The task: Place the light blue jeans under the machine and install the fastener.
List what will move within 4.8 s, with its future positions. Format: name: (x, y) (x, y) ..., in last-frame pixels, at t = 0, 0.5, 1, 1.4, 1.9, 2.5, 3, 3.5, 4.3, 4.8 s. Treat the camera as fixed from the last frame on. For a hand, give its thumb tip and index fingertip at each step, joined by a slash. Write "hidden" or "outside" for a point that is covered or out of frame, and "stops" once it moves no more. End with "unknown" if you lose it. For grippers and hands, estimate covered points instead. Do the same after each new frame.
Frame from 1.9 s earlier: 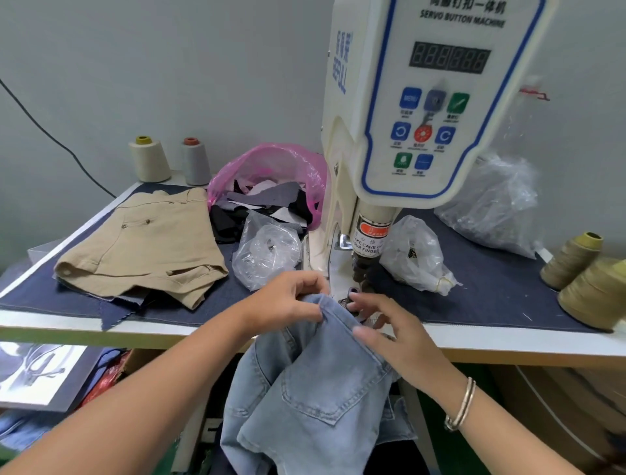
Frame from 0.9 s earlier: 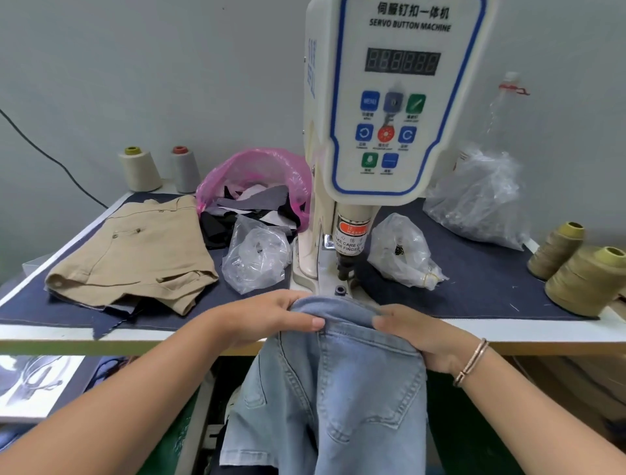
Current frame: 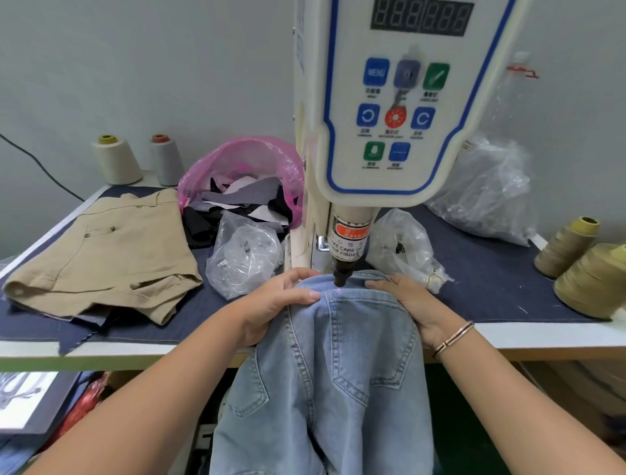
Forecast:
light blue jeans: (330, 372) (326, 373) (330, 379) (329, 378) (328, 381) (319, 393) (300, 388) (308, 384) (291, 396) (287, 397)
left hand: (322, 298)/(326, 277) (324, 289)/(319, 279) (318, 291)/(311, 280) (320, 291)/(312, 280) (318, 291)/(310, 279) (319, 291)/(327, 293) (279, 304)/(285, 301) (315, 319)/(325, 314) (280, 323)/(287, 331) (278, 315)/(283, 322)
right hand: (361, 283)/(349, 284) (373, 303)/(355, 274) (379, 301)/(371, 264) (379, 302)/(368, 262) (378, 301)/(369, 262) (361, 336)/(349, 293) (416, 244)/(411, 252) (399, 251)/(400, 251) (349, 288)/(345, 296) (340, 291)/(336, 296)

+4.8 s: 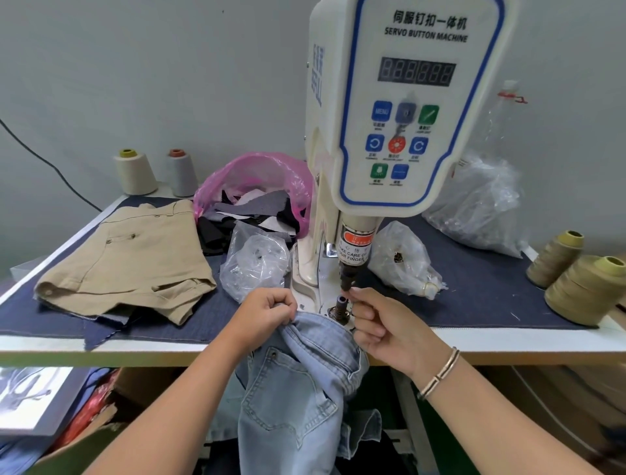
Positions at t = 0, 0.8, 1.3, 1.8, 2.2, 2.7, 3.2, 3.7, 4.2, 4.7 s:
silver rivet tack: hidden hidden hidden hidden hidden hidden (271, 246) (346, 305) (339, 293) (341, 298)
left hand: (287, 316)/(293, 322) (292, 309)/(297, 318) (285, 311)/(281, 321) (287, 311)/(280, 319) (289, 313)/(282, 322) (289, 312)/(282, 318) (289, 311)/(289, 317) (290, 310)/(290, 316) (290, 309)/(290, 317) (289, 310)/(293, 311)
right hand: (346, 294)/(342, 298) (278, 265)/(262, 265) (267, 248)/(258, 250) (266, 247)/(257, 250) (267, 248)/(260, 251) (262, 248)/(256, 251) (271, 252)/(271, 254) (359, 310)/(350, 305) (339, 296)/(336, 294) (357, 307)/(349, 300)

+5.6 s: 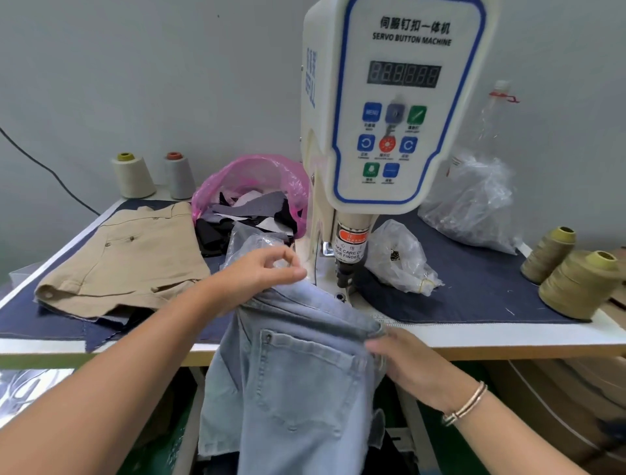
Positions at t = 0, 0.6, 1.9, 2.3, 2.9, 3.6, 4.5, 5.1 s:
light blue jeans: (293, 377) (327, 373) (322, 368) (321, 370) (320, 371) (322, 371) (309, 378) (302, 372)
metal rivet cap: hidden hidden hidden hidden hidden (340, 298) (344, 370) (338, 377)
left hand: (306, 277)/(301, 278) (286, 317)/(300, 307) (275, 268)/(261, 276) (272, 269)/(256, 277) (275, 272)/(258, 277) (278, 273)/(263, 278) (296, 294)/(293, 310) (298, 298)/(273, 310)
right hand: (353, 349)/(338, 351) (361, 283)/(342, 295) (360, 282)/(347, 263) (355, 285)/(354, 274) (359, 293)/(353, 274) (361, 294)/(352, 275) (407, 247)/(402, 252) (392, 256)/(392, 256)

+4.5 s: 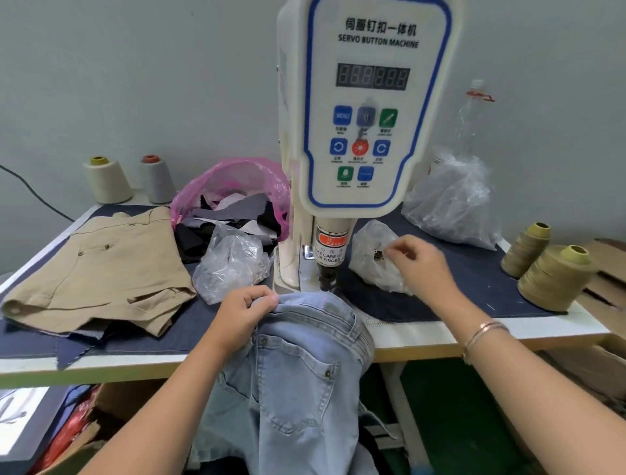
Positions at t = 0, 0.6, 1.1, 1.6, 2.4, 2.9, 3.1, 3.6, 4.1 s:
light blue jeans: (293, 384) (285, 378) (294, 394) (281, 388) (282, 392) (273, 398) (280, 405) (274, 396) (273, 399)
metal rivet cap: hidden hidden (377, 243) (327, 292) (325, 291) hidden hidden hidden hidden
left hand: (278, 298)/(276, 315) (280, 302)/(255, 315) (299, 317)/(270, 335) (281, 302)/(269, 326) (282, 300)/(276, 324) (282, 304)/(275, 324) (270, 301)/(272, 305) (270, 313)/(272, 323) (267, 316)/(257, 327)
right hand: (389, 247)/(384, 252) (376, 255)/(376, 255) (379, 239)/(377, 244) (325, 295)/(324, 298) (329, 293)/(320, 295) (288, 321)/(272, 318) (234, 269)/(217, 273) (249, 257)/(240, 256) (242, 258)/(235, 263)

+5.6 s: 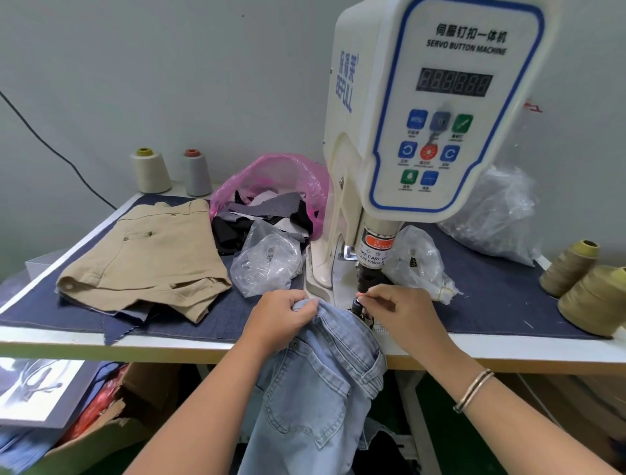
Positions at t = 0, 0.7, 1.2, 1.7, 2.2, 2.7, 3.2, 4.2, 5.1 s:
light blue jeans: (311, 392) (310, 393) (311, 390) (306, 379) (335, 403) (337, 393) (335, 383) (335, 390) (337, 398)
left hand: (314, 301)/(307, 322) (314, 302)/(311, 322) (317, 301)/(310, 325) (334, 266)/(328, 289) (338, 325)/(343, 319) (339, 314)/(335, 329) (334, 298)/(331, 312) (331, 304)/(325, 314) (345, 316)/(338, 326)
right hand: (359, 299)/(358, 302) (363, 303)/(355, 297) (367, 320)/(371, 320) (346, 373)/(350, 335) (370, 338)/(368, 354) (367, 311)/(360, 315) (370, 297)/(361, 297) (377, 301)/(388, 296) (384, 319)/(388, 314)

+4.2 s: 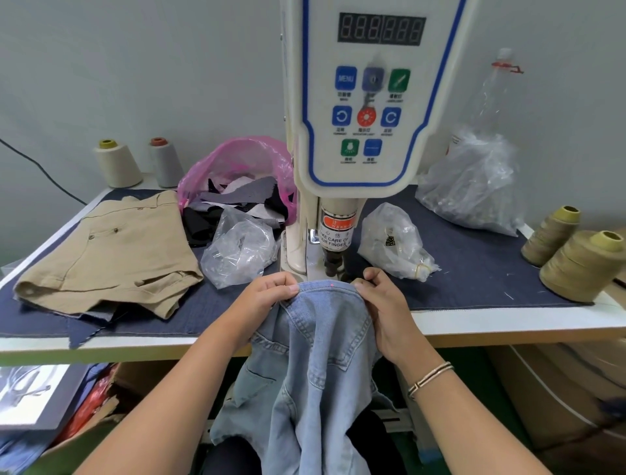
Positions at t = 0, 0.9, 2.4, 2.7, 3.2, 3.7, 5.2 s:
light blue jeans: (308, 377) (307, 386) (354, 400) (373, 398) (382, 387) (345, 383) (327, 370)
left hand: (300, 290)/(295, 300) (310, 302)/(306, 312) (348, 306)/(340, 312) (347, 317)/(359, 304) (329, 334)/(345, 334) (312, 299)/(307, 294) (299, 281)/(282, 303)
right hand: (352, 284)/(362, 277) (357, 301)/(358, 297) (341, 285)/(350, 324) (369, 306)/(367, 319) (411, 286)/(399, 283) (357, 333)/(347, 348) (388, 247)/(392, 241)

